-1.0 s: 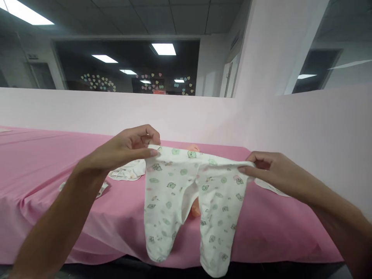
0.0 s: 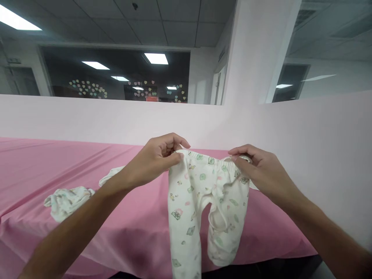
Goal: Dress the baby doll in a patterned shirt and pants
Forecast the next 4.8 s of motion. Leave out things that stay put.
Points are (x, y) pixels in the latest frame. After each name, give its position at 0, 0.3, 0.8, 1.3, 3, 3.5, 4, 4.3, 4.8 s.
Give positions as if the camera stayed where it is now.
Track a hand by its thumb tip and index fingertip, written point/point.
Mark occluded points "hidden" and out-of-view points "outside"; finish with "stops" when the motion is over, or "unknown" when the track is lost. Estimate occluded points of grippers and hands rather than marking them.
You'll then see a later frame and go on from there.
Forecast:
white baby pants with green print: (203, 194) (209, 210) (211, 222) (205, 223) (260, 200) (272, 210) stops
white patterned baby shirt: (112, 176) (112, 176) (112, 176) (112, 176) (112, 176) (128, 175) (122, 176) (147, 166) (179, 172)
left hand: (184, 155)/(189, 150) (213, 178)/(217, 171) (215, 169)/(216, 163) (210, 173)/(222, 173) (179, 204)/(184, 203) (128, 171)/(128, 166) (126, 157)/(125, 160) (149, 138)/(149, 140) (169, 151)/(168, 147)
right hand: (231, 156)/(228, 156) (221, 154)/(220, 154) (218, 171)/(210, 159) (219, 179)/(211, 157) (256, 212)/(253, 205) unknown

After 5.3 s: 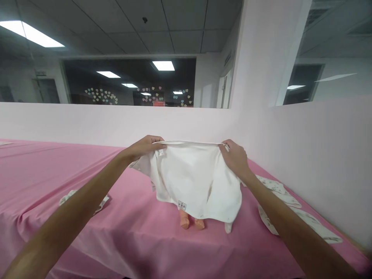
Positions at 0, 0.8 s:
white patterned baby shirt: (195, 178) (185, 194)
left hand: (168, 148)/(166, 149) (181, 133)/(179, 130)
right hand: (221, 145)/(220, 144) (187, 164)/(180, 162)

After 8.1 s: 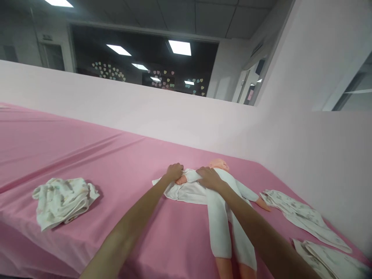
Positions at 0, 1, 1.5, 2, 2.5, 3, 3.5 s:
white patterned baby shirt: (189, 191) (188, 191) (192, 178) (194, 197) (201, 180) (238, 205) (227, 208)
baby doll with white body: (222, 192) (219, 192) (218, 192) (227, 196) (216, 188) (207, 190) (209, 193)
left hand: (181, 172)/(183, 171) (208, 176)/(213, 169) (201, 200)/(208, 192) (212, 186)/(214, 186) (241, 197)/(244, 191) (228, 177)/(230, 172) (233, 182)/(235, 177)

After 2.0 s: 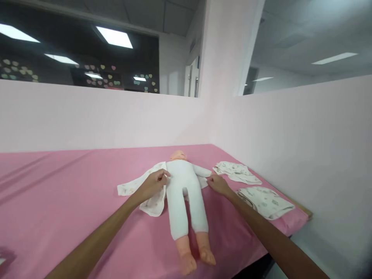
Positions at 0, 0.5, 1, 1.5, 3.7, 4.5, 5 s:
white patterned baby shirt: (156, 194) (161, 175) (196, 184) (190, 190) (201, 188) (194, 184) (190, 185)
baby doll with white body: (183, 181) (178, 177) (170, 182) (172, 185) (172, 182) (175, 187) (176, 186)
left hand: (167, 177)/(171, 177) (199, 176)/(201, 170) (185, 164)/(187, 158) (188, 166)/(190, 161) (200, 172)/(195, 172) (183, 171)/(184, 172) (151, 180)/(149, 188)
right hand: (210, 179)/(210, 184) (208, 183)/(207, 184) (230, 181)/(232, 187) (203, 182)/(201, 179) (206, 165)/(206, 168) (190, 179)/(186, 172) (191, 180)/(189, 183)

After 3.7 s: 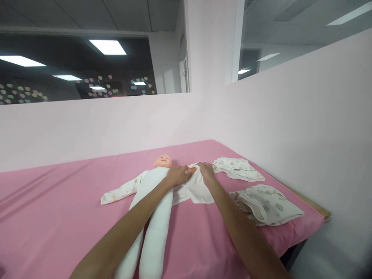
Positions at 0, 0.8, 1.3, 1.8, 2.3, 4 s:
white patterned baby shirt: (195, 188) (181, 186) (180, 187) (163, 183) (158, 179) (157, 190)
baby doll with white body: (156, 186) (156, 193) (150, 197) stops
left hand: (191, 172)/(187, 172) (173, 173)/(174, 173) (139, 185)/(137, 194) (133, 176)/(134, 181) (150, 195)/(156, 186) (152, 169)/(155, 168)
right hand: (199, 164)/(199, 167) (176, 181)/(172, 174) (180, 181)/(179, 185) (159, 167)/(158, 164) (165, 184)/(162, 184) (166, 163)/(164, 165)

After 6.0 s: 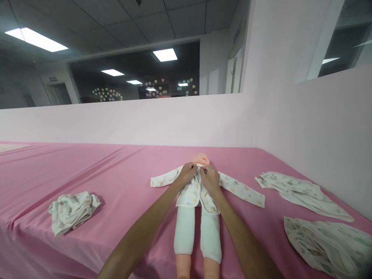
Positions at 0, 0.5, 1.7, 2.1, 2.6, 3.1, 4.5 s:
white patterned baby shirt: (198, 188) (198, 186) (203, 182) (201, 181) (201, 182) (200, 182) (198, 183)
left hand: (197, 166)/(196, 171) (194, 176)/(195, 176) (194, 173)/(195, 174) (195, 173)/(196, 173) (196, 174)/(197, 176) (197, 175)/(197, 179) (195, 172)/(191, 178)
right hand: (203, 168)/(199, 170) (200, 179)/(202, 174) (218, 174)/(215, 171) (205, 176)/(207, 174) (207, 173)/(211, 181) (206, 172)/(208, 179) (201, 178)/(196, 171)

